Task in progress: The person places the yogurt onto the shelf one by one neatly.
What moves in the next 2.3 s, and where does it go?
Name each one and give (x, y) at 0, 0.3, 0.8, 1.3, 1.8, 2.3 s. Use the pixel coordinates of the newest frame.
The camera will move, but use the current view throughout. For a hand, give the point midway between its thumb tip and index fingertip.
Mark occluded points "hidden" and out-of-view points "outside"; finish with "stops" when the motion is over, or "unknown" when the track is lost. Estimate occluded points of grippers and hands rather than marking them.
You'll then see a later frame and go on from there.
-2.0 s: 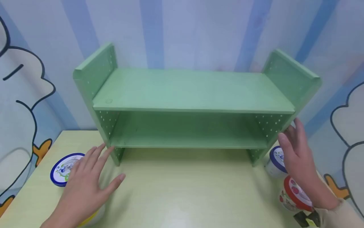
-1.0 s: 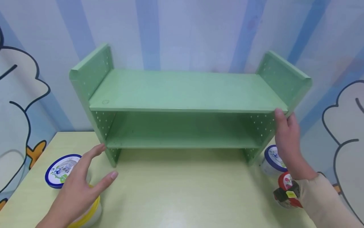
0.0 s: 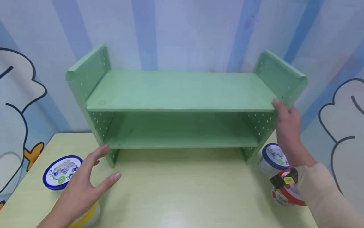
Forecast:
left hand: (119, 154) (119, 156) (115, 158) (113, 162) (104, 165) (92, 171)

